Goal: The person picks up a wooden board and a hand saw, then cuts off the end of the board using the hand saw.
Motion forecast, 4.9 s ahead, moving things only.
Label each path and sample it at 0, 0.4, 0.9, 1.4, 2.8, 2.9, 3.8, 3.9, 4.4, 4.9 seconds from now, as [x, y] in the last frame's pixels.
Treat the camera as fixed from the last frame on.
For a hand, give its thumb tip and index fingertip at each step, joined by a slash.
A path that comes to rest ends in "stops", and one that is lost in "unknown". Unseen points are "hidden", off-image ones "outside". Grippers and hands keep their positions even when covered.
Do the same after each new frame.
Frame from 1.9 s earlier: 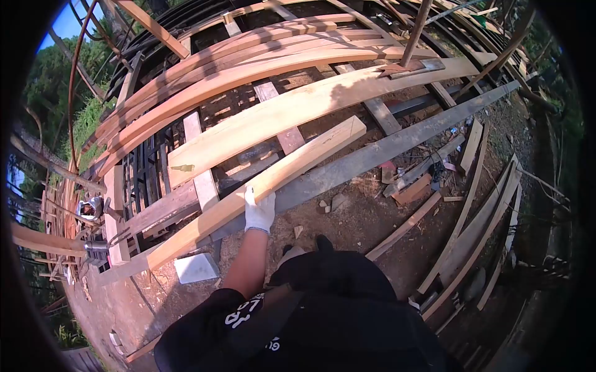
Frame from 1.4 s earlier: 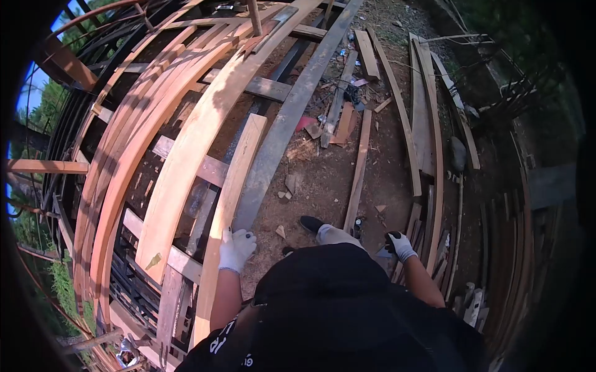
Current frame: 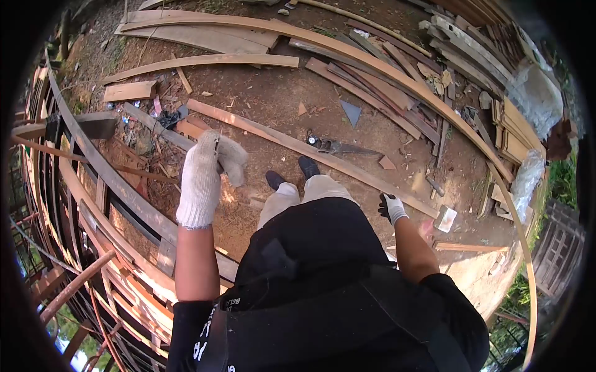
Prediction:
light wooden board: hidden hidden [231, 289] [231, 289] [292, 307] [288, 303] [286, 267] [287, 265] [298, 268] [294, 279]
hand saw: [345, 148] [345, 148] [345, 148] [325, 147] [273, 165] [271, 171] [331, 148] [338, 146] [372, 133] [373, 159]
left hand: [227, 141]/[243, 155] [243, 223]/[239, 225] [312, 217]/[305, 213] [307, 216]/[305, 215] [292, 329]/[278, 332] [284, 334]/[269, 335] [310, 285]/[287, 283] [305, 288]/[285, 287] [324, 281]/[287, 276] [325, 227]/[303, 219]
right hand: [380, 193]/[379, 196] [358, 215]/[360, 217] [359, 176]/[362, 174] [314, 153]/[323, 141] [313, 173]/[309, 158] [310, 180]/[306, 165] [381, 145]/[382, 131] [394, 144]/[396, 130] [396, 148]/[397, 135] [401, 199]/[407, 182]

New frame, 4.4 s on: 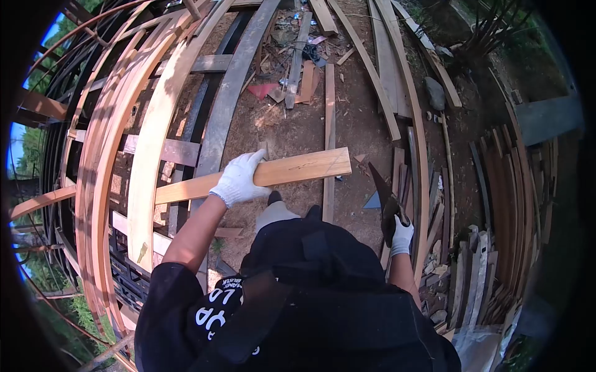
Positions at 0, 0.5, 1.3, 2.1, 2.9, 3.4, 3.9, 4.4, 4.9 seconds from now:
light wooden board: [251, 176] [232, 182] [238, 161] [240, 138] [241, 106] [237, 109] [313, 50] [301, 67] [273, 89]
hand saw: [386, 200] [376, 199] [378, 173] [380, 98] [362, 49] [335, 35] [325, 45] [323, 42] [319, 30]
left hand: [264, 191]/[261, 151] [313, 175]/[312, 155] [322, 122]/[317, 100] [312, 50]/[305, 44] [299, 27]/[292, 36] [304, 19]/[298, 32] [307, 16]/[304, 29] stops
right hand: [393, 216]/[400, 214] [370, 225]/[384, 225] [378, 191]/[391, 188] [388, 120]/[395, 116] [378, 64]/[378, 60] [340, 53]/[343, 45] [323, 64]/[331, 57] [321, 55]/[328, 50] [320, 42]/[325, 38]

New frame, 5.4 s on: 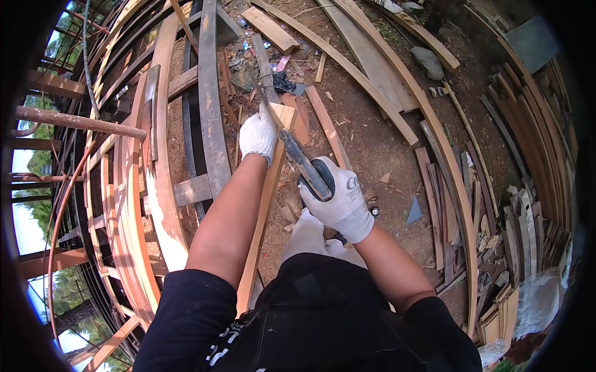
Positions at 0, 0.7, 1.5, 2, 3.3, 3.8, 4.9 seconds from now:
light wooden board: [264, 205] [261, 208] [258, 210] [258, 210] [269, 187] [267, 196] [270, 191]
hand saw: [284, 136] [294, 139] [283, 138] [287, 139] [270, 127] [256, 128] [260, 144]
left hand: [263, 104]/[267, 121] [258, 102]/[264, 123] [263, 105]/[266, 124] [261, 102]/[268, 123] [260, 103]/[265, 120] [256, 123]/[263, 125] [254, 122]/[263, 134]
right hand: [303, 190]/[311, 177] [310, 189]/[318, 175] [298, 195]/[306, 184] [298, 196]/[306, 182] [280, 171]/[292, 157] [272, 176]/[283, 142] [278, 196]/[287, 163]

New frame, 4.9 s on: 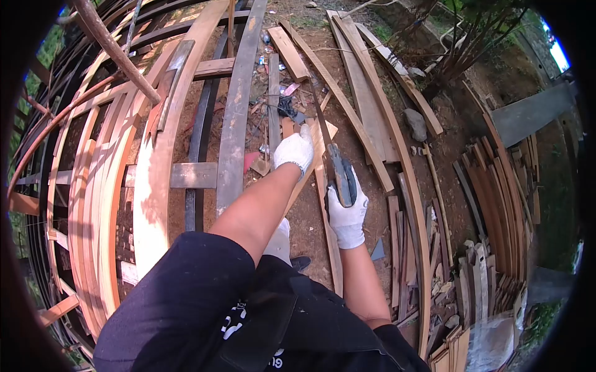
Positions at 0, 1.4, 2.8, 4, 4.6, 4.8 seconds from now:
light wooden board: [293, 193] [283, 206] [275, 218] stops
hand saw: [331, 144] [326, 121] [343, 197] [337, 162] [324, 123] [332, 153]
right hand: [333, 191]/[348, 166] [328, 162]/[341, 142] [340, 240]/[355, 215] [336, 209]/[348, 186] [325, 167]/[338, 146] [331, 196]/[346, 173]

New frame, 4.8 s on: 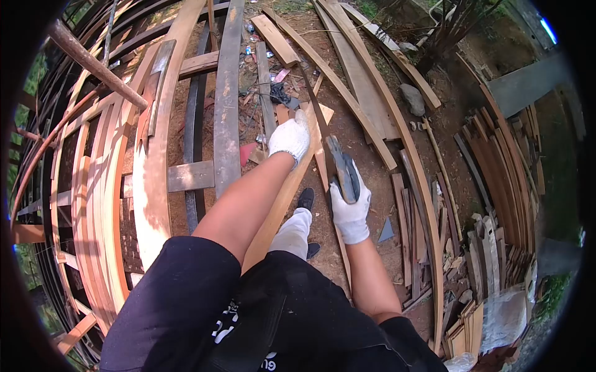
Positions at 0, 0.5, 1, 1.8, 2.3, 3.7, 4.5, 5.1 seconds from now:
light wooden board: [275, 214] [275, 207] [280, 200] [278, 199] [279, 202] [280, 198] [274, 209] [275, 208]
hand saw: [330, 138] [330, 143] [344, 163] [334, 128] [332, 133] [344, 182] [334, 155] [342, 189]
left hand: [303, 111]/[298, 128] [310, 113]/[295, 129] [314, 114]/[298, 129] [312, 114]/[298, 129] [314, 114]/[299, 131] [312, 111]/[297, 129] [303, 112]/[296, 128] [300, 110]/[294, 126]
right hand: [333, 183]/[346, 157] [330, 186]/[346, 158] [340, 206]/[356, 177] [334, 173]/[345, 147] [332, 181]/[345, 156] [346, 224]/[357, 196] [338, 203]/[348, 178] [348, 230]/[358, 202]

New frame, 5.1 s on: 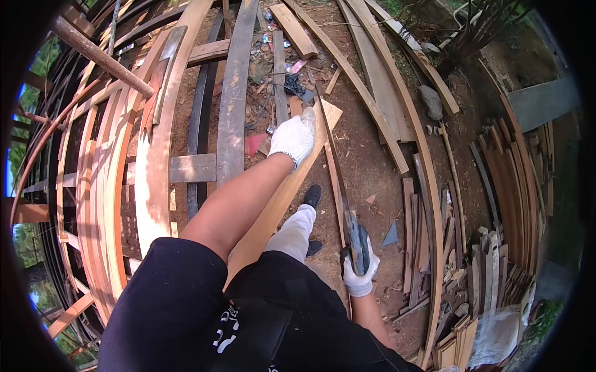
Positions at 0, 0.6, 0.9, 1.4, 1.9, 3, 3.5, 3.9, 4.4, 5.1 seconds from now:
hand saw: [346, 200] [345, 200] [335, 143] [335, 144] [339, 146] [346, 188] [348, 187] [335, 136] [336, 132] [351, 213]
right hand: [347, 244]/[361, 217] [346, 240]/[359, 215] [338, 196]/[353, 168] [339, 198]/[350, 172] [337, 199]/[351, 169] [343, 238]/[362, 210] [343, 233]/[358, 208] [336, 192]/[351, 167] [340, 185]/[354, 158] [349, 255]/[363, 231]

